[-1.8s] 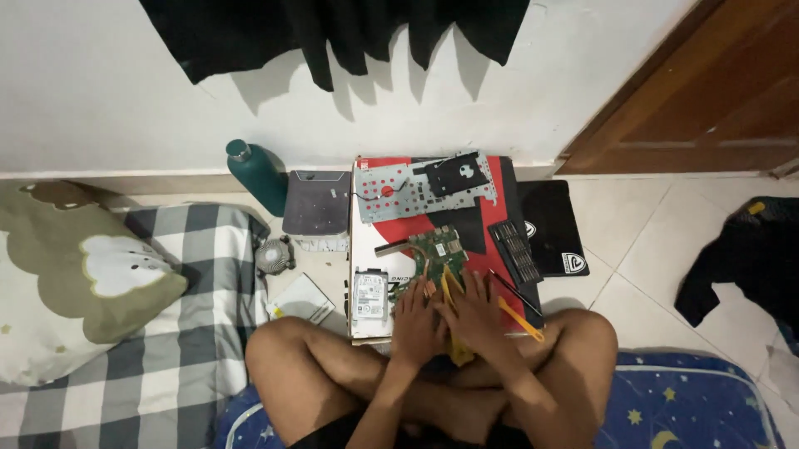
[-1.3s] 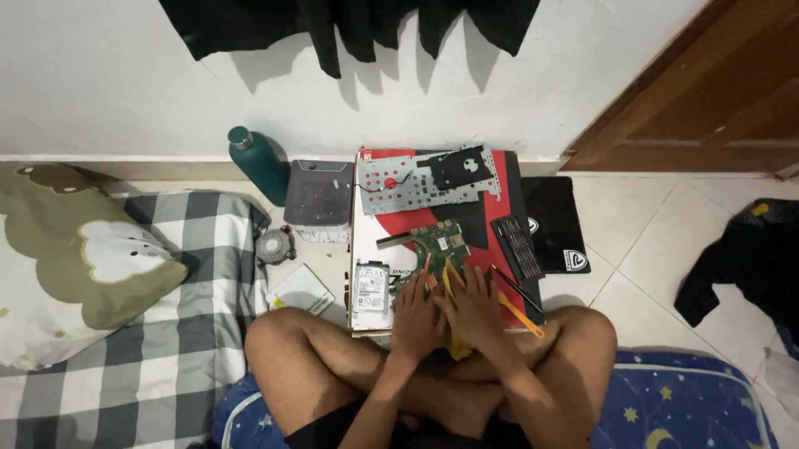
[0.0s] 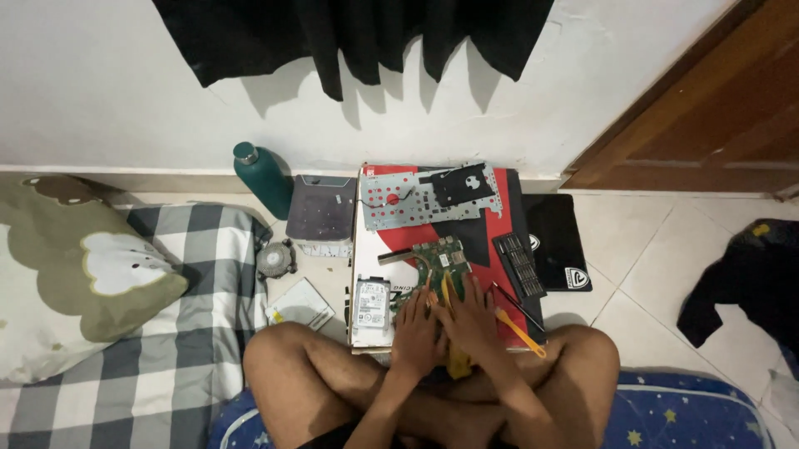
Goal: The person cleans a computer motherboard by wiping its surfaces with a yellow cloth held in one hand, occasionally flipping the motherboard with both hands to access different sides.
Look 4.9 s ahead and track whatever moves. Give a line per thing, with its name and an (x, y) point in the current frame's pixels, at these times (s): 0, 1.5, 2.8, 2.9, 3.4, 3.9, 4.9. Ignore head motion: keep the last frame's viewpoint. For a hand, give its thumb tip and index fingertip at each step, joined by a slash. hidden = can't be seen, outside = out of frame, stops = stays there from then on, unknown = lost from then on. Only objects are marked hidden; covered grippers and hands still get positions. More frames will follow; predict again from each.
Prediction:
right hand: (437, 310)/(448, 281) (437, 320)/(453, 292) (457, 309)/(459, 303) (472, 298)/(470, 298) (455, 320)/(456, 291) (460, 316)/(471, 280) (441, 296)/(468, 263)

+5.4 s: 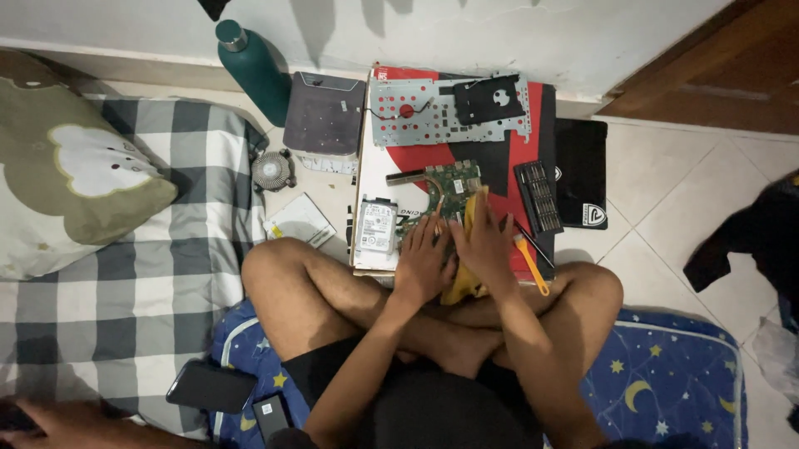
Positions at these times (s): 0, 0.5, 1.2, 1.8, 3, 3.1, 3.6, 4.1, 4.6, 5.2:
yellow cloth: (467, 252) (465, 251) (468, 252) (455, 250) (454, 255) (456, 254) (455, 247) (454, 260) (454, 254) (446, 266)
left hand: (455, 256)/(447, 228) (453, 257)/(446, 229) (453, 254)/(450, 228) (453, 259)/(444, 218) outside outside outside (423, 206)/(433, 216) (448, 256)/(436, 211) (433, 267)/(425, 250)
right hand: (450, 224)/(482, 193) (449, 225)/(470, 203) (459, 244)/(475, 220) (457, 240)/(455, 214) (483, 286)/(494, 271) (465, 254)/(470, 237) (448, 231)/(447, 212) (454, 247)/(460, 214) (457, 238)/(456, 211) (453, 272)/(449, 250)

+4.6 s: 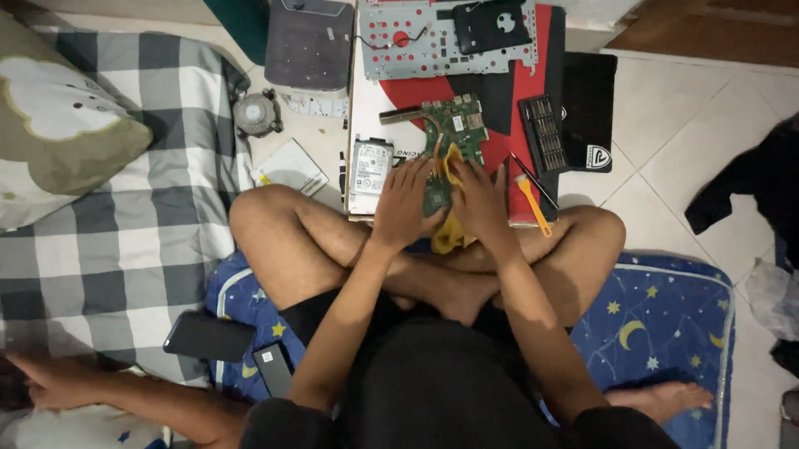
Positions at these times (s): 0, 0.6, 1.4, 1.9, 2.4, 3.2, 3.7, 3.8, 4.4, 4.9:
yellow cloth: (452, 206) (444, 218) (494, 210) (457, 198) (456, 192) (450, 193) (455, 199) (454, 197) (447, 187) (447, 191)
left hand: (445, 208)/(433, 160) (430, 221)/(421, 203) (447, 228)/(445, 198) (439, 223)/(445, 190) (440, 222)/(443, 193) (439, 221)/(439, 193) (439, 225)/(436, 197) (439, 225)/(436, 197) stops
right hand: (455, 189)/(454, 160) (451, 225)/(447, 201) (523, 188)/(527, 180) (455, 205)/(456, 183) (448, 197)/(456, 179) (435, 174)/(447, 156) (448, 164)/(446, 154) (440, 157)/(442, 146) (430, 171)/(436, 156) (441, 161)/(447, 150)

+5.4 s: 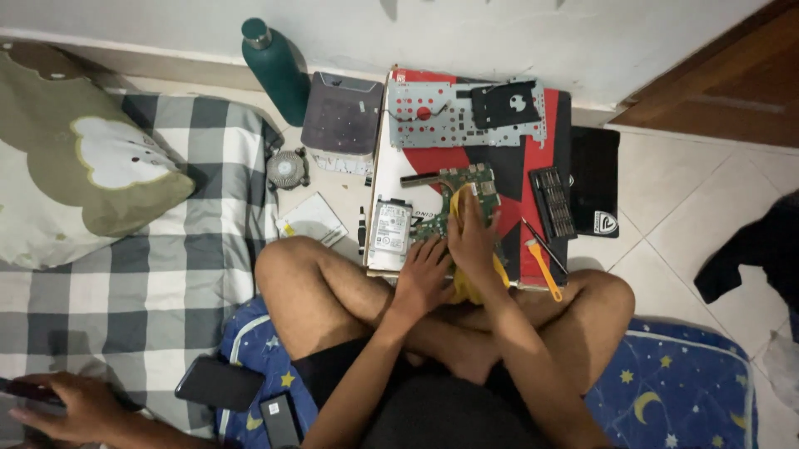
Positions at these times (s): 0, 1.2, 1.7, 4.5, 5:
yellow cloth: (463, 243) (461, 254) (460, 250) (448, 215) (449, 222)
left hand: (452, 281)/(451, 255) (450, 283)/(450, 254) (449, 283)/(453, 249) (419, 237)/(419, 233) (418, 245)/(419, 241)
right hand: (452, 215)/(465, 187) (440, 215)/(457, 180) (436, 212)/(458, 178) (436, 205)/(449, 173) (438, 211)/(450, 182)

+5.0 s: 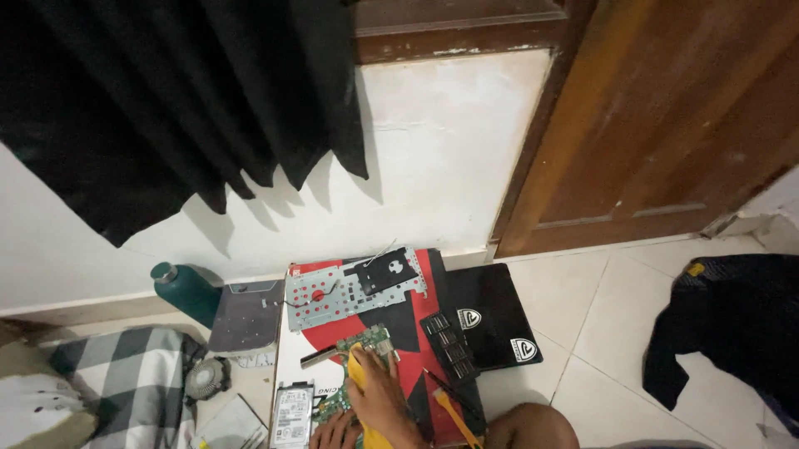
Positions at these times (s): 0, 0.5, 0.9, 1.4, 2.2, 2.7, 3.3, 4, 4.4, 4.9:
yellow cloth: (363, 393) (373, 424) (378, 419) (378, 416) (378, 415) (381, 411) (380, 416) (377, 418) (371, 403) (376, 413)
left hand: (359, 425)/(360, 421) outside/(366, 423) outside/(367, 425) outside/(368, 422) outside/(366, 421) outside/(367, 423) stops
right hand: (351, 384)/(356, 352) (356, 381)/(358, 354) (358, 378)/(360, 353) (357, 384)/(363, 346) (359, 377)/(359, 346) (360, 371)/(360, 340) (367, 397)/(370, 366) (346, 399)/(358, 363) (340, 411)/(358, 381) (347, 416)/(362, 387)

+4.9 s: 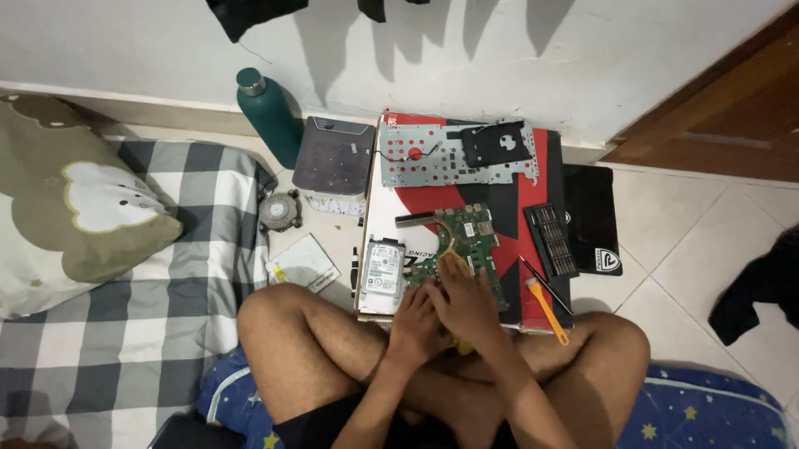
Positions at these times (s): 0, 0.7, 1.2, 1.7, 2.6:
right hand: (427, 284)/(441, 259) (435, 276)/(444, 252) (438, 251)/(448, 231) (429, 240)/(438, 217) (464, 269)/(464, 248)

